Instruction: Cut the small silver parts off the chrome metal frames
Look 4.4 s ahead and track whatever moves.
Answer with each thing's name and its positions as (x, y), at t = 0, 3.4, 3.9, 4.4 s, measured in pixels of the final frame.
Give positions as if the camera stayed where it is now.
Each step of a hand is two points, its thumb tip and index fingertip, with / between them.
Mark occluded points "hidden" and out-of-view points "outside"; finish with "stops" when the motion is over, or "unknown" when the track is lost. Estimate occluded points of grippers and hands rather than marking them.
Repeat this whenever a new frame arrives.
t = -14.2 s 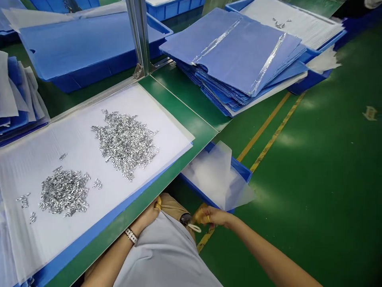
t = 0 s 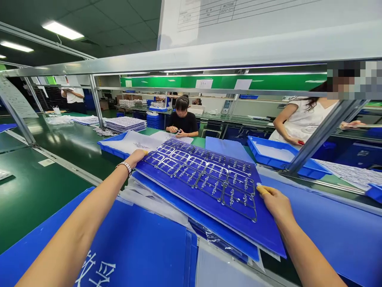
dark blue sheet with chrome frames: (206, 183) outside outside outside

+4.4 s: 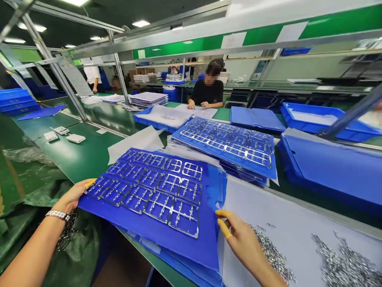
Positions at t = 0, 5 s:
dark blue sheet with chrome frames: (154, 195) (165, 189)
left hand: (102, 188)/(103, 181) outside

